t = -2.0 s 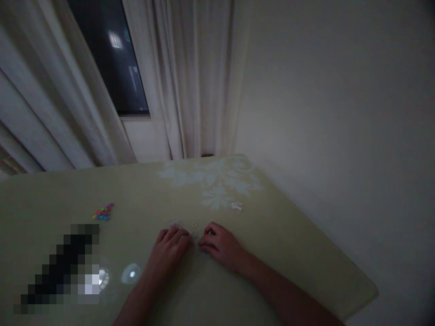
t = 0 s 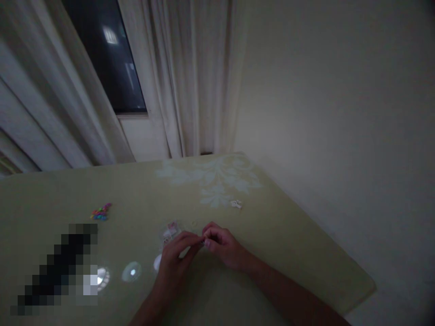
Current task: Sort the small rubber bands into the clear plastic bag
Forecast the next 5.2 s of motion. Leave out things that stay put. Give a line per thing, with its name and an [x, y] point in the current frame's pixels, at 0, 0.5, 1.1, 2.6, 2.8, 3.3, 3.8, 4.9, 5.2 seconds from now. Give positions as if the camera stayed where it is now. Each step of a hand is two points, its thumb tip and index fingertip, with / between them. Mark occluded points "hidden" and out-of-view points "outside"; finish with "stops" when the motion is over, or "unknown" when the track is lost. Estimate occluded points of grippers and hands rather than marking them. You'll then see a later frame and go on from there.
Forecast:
bunch of light blue rubber bands: [203, 242] [169, 225] [167, 225] [178, 233] [178, 233] [174, 232] [173, 231] [179, 237] [179, 234]
left hand: [201, 243]/[205, 241] [170, 226]/[168, 222] [166, 227]/[167, 221] [179, 233]/[180, 229] [179, 233]/[180, 229] [176, 231]/[175, 227] [175, 229]/[174, 227] [183, 234]/[181, 231] [181, 233]/[180, 231]
right hand: [205, 243]/[206, 247] [201, 238]/[203, 237] [196, 231]/[195, 232] [181, 232]/[185, 232] [179, 233]/[183, 233] [185, 250]/[184, 247] [185, 246]/[186, 241] [182, 235]/[185, 234] [183, 232]/[187, 230]

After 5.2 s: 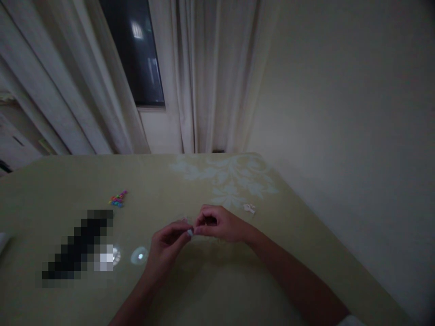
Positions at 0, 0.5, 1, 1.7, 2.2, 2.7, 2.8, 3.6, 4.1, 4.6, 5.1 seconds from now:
right hand: [194, 232]/[198, 229] [203, 235]/[204, 234] [197, 227]/[200, 228] [219, 226]/[218, 226] [208, 226]/[208, 224] [197, 229]/[199, 228] [202, 220]/[203, 220] [201, 231]/[201, 228] [200, 229]/[200, 228] [218, 238]/[217, 238] [201, 235]/[201, 232]

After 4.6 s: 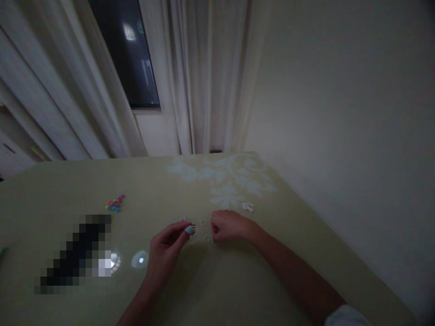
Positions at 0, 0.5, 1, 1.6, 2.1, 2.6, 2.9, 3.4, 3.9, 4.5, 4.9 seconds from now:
bunch of light blue rubber bands: [190, 230] [196, 236] [195, 236] [198, 234] [192, 235] [192, 235] [189, 233] [190, 234] [191, 234] [171, 221] hidden
left hand: [192, 230]/[191, 225] [194, 235]/[196, 231] [195, 235]/[197, 231] [193, 234]/[197, 231] [192, 234]/[193, 232] [193, 234]/[193, 232] [191, 232]/[192, 229] [192, 233]/[192, 229] [191, 233]/[192, 231] [174, 222]/[174, 219] [164, 232]/[175, 225]
right hand: [217, 237]/[216, 238] [200, 235]/[200, 232] [198, 236]/[199, 232] [206, 231]/[204, 230] [195, 237]/[198, 235] [199, 235]/[199, 233] [217, 226]/[215, 225] [210, 218]/[209, 217] [196, 229]/[198, 229] [201, 211]/[203, 211] [205, 211]/[206, 211]

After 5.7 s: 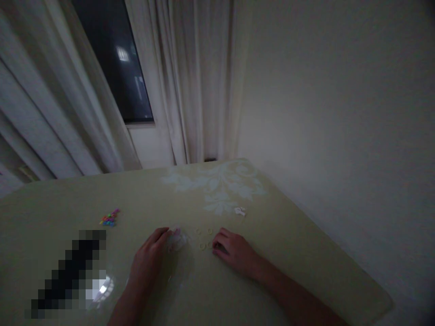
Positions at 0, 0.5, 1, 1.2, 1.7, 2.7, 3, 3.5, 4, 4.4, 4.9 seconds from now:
bunch of yellow rubber bands: [206, 244] [206, 244] [206, 244] [206, 244] [205, 247] [191, 237] [191, 238] [198, 244] [205, 253] [204, 250] [202, 249]
left hand: [165, 248]/[173, 234] [195, 254]/[204, 253] [195, 251]/[201, 256] [193, 254]/[201, 257] [197, 249]/[203, 247] [190, 240]/[191, 237] [190, 240]/[193, 236] [195, 245]/[199, 242] [201, 251]/[204, 251] [201, 250]/[204, 249] [200, 246]/[202, 246]
right hand: [215, 251]/[214, 249] [215, 250]/[215, 250] [216, 249]/[214, 249] [216, 250]/[215, 249] [217, 250]/[217, 250] [213, 243]/[213, 240] [210, 249]/[207, 244] [208, 251]/[209, 248] [209, 249]/[211, 252] [213, 232]/[212, 242] [211, 242]/[210, 237]

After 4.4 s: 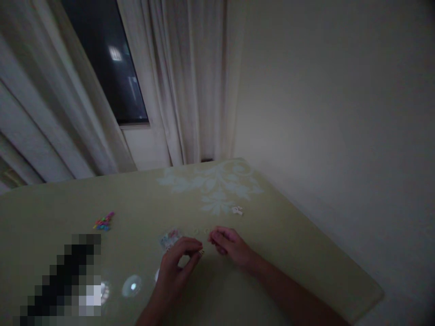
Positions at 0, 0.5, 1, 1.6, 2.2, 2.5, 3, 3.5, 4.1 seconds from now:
small clear plastic box: [170, 240] [170, 240] [170, 240] [170, 240] [170, 240] [170, 240] [170, 240] [172, 244] [203, 255]
clear lid with white sticker: [237, 210] [237, 210] [237, 210] [237, 210] [237, 210] [237, 210] [237, 210] [233, 210] [208, 247]
bunch of yellow rubber bands: [201, 251] [199, 249] [201, 249] [179, 233] [199, 248] [200, 250] hidden hidden hidden
left hand: [199, 251]/[201, 250] [197, 247]/[199, 247] [201, 247]/[201, 244] [179, 234]/[180, 230] [197, 247]/[199, 245] [197, 248]/[200, 248] [167, 246]/[182, 236] [174, 244]/[171, 225] [201, 266]/[202, 231]
right hand: [211, 233]/[210, 243] [209, 243]/[207, 238] [205, 240]/[208, 247] [199, 253]/[195, 236] [205, 242]/[206, 250] [203, 246]/[204, 251] [202, 244]/[206, 248] [226, 222]/[225, 211] [209, 262]/[204, 239]

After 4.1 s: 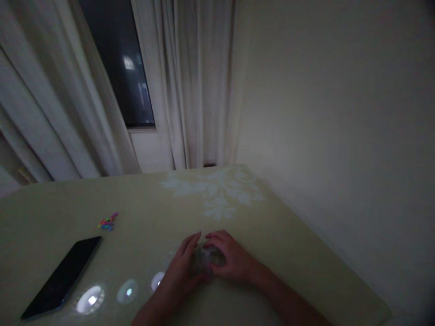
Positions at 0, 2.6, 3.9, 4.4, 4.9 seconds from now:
small clear plastic box: [203, 260] [235, 215] [235, 215] [235, 215] [233, 220]
clear lid with white sticker: [209, 253] [236, 210] [236, 210] [236, 210] [234, 216]
right hand: [209, 269]/[204, 245] [239, 219]/[232, 210] [240, 218]/[232, 210] [239, 218]/[232, 210] [230, 226]/[230, 218]

